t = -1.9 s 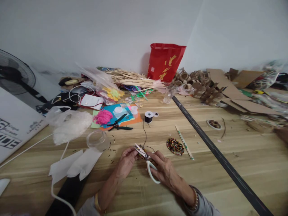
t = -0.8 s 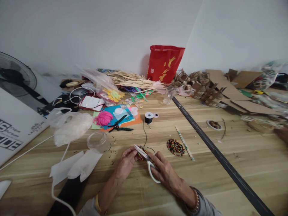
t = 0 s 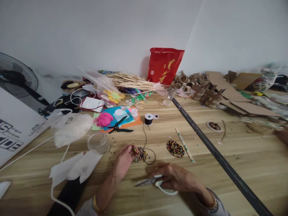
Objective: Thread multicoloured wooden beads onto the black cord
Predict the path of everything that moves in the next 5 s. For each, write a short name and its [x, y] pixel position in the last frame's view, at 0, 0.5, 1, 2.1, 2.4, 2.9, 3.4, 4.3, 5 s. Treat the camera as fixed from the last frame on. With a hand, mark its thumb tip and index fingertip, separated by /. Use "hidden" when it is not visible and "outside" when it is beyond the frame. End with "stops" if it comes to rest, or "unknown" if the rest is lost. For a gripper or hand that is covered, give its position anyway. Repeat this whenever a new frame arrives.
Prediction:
white-handled scissors: [155, 181] [148, 182] [148, 182] [148, 182] [148, 182] [148, 182] [146, 184] [156, 185] [156, 185]
multicoloured bead bracelet: [135, 151] [148, 158] [153, 161] [180, 150] [180, 150] hidden hidden hidden hidden
left hand: [132, 148]/[134, 148] [139, 153]/[145, 154] [148, 162]/[153, 163] [144, 157]/[145, 158] [144, 156]/[146, 158] [143, 155]/[144, 157] [132, 147]/[134, 148] [137, 154]/[141, 147] [137, 154]/[141, 148]
right hand: [163, 183]/[153, 183] [152, 175]/[150, 164] [153, 164]/[147, 160] [184, 147]/[184, 149] [184, 147]/[186, 153] [182, 143]/[181, 147] [156, 190]/[145, 183] [163, 186]/[154, 184] [144, 165]/[146, 163]

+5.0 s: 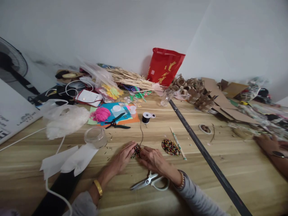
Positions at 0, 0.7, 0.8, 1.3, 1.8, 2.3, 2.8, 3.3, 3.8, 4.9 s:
black cord: [142, 139] [142, 138] [142, 139] [143, 143] [147, 138] [142, 132] [142, 131] [143, 133] [144, 134] [147, 135]
pile of loose wooden beads: [136, 152] [137, 151] [137, 151] [137, 151] [131, 150] [131, 150] [136, 150] [138, 151] stops
left hand: [134, 150]/[138, 144] [134, 149]/[138, 144] [134, 149]/[138, 144] [135, 150]/[138, 144] [144, 160]/[150, 153] [142, 167]/[147, 152] [132, 148]/[134, 140] [136, 153]/[138, 144] [135, 150]/[138, 144] [136, 149]/[139, 145]
right hand: [140, 161]/[142, 159] [144, 145]/[143, 147] [145, 142]/[145, 145] [162, 133]/[162, 136] [157, 134]/[155, 133] [145, 142]/[141, 139] [141, 143]/[136, 142] [140, 146]/[136, 146] [140, 145]/[136, 145] [140, 146]/[138, 147]

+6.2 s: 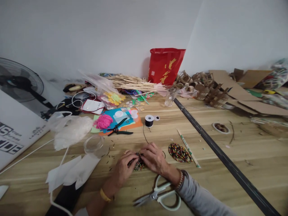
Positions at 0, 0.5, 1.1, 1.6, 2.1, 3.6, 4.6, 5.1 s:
black cord: [147, 140] [147, 141] [146, 140] [146, 140] [145, 140] [145, 143] [151, 146] [152, 147]
left hand: [137, 158]/[140, 159] [139, 154]/[142, 156] [138, 153]/[141, 153] [136, 152]/[139, 152] [138, 153]/[141, 154] [137, 159]/[136, 158] [137, 165]/[137, 163] [138, 165]/[137, 164]
right hand: [143, 156]/[139, 153] [144, 154]/[141, 156] [145, 149]/[144, 150] [146, 150]/[144, 152] [145, 150]/[144, 152] [146, 158]/[145, 160] [142, 165]/[140, 167] [143, 165]/[141, 169]

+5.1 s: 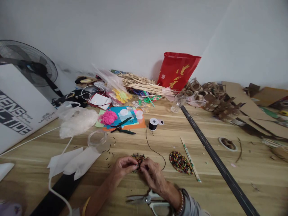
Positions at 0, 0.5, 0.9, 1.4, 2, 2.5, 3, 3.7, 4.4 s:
left hand: [138, 167]/[137, 166] [138, 168]/[137, 166] [138, 168]/[137, 166] [139, 168]/[138, 166] [139, 171]/[138, 169] [140, 170]/[136, 169] [140, 172]/[134, 172] stops
right hand: [143, 168]/[141, 171] [142, 170]/[141, 174] [142, 170]/[141, 173] [143, 170]/[141, 174] [142, 170]/[141, 174] [141, 172]/[139, 173] [140, 175]/[140, 172] stops

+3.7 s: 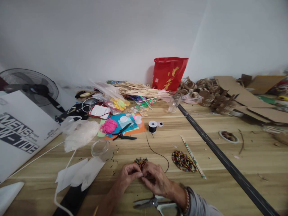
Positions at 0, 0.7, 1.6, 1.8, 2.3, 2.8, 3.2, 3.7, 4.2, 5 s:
left hand: [142, 174]/[140, 176] [143, 173]/[139, 175] [136, 164]/[135, 167] [135, 164]/[135, 167] [137, 167]/[139, 167] [136, 167]/[138, 169] [137, 169]/[139, 170] [139, 170]/[141, 171] [138, 171]/[139, 174] [137, 171]/[139, 174]
right hand: [143, 177]/[144, 179] [143, 178]/[144, 176] [145, 169]/[144, 171] [145, 167]/[144, 170] [145, 166]/[144, 169] [146, 166]/[145, 168] [144, 169]/[143, 172] [143, 169]/[142, 173] stops

